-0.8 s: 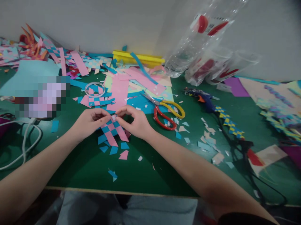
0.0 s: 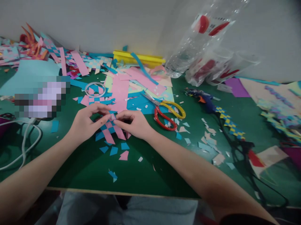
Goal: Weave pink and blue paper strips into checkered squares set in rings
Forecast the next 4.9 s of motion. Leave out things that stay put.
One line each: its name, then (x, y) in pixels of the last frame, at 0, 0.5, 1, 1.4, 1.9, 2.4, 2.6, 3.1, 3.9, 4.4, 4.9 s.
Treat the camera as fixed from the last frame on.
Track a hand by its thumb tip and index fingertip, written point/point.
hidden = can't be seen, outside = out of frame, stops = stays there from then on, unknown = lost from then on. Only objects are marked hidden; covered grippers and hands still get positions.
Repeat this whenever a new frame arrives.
left hand: (110, 116)/(111, 110) (111, 117)/(111, 116) (112, 119)/(112, 119) (112, 119)/(111, 119) (111, 119)/(110, 121) (110, 118)/(110, 121) (110, 118)/(110, 120) (112, 119)/(113, 119) (112, 120)/(112, 120) (110, 119)/(108, 123) (104, 115)/(104, 118)

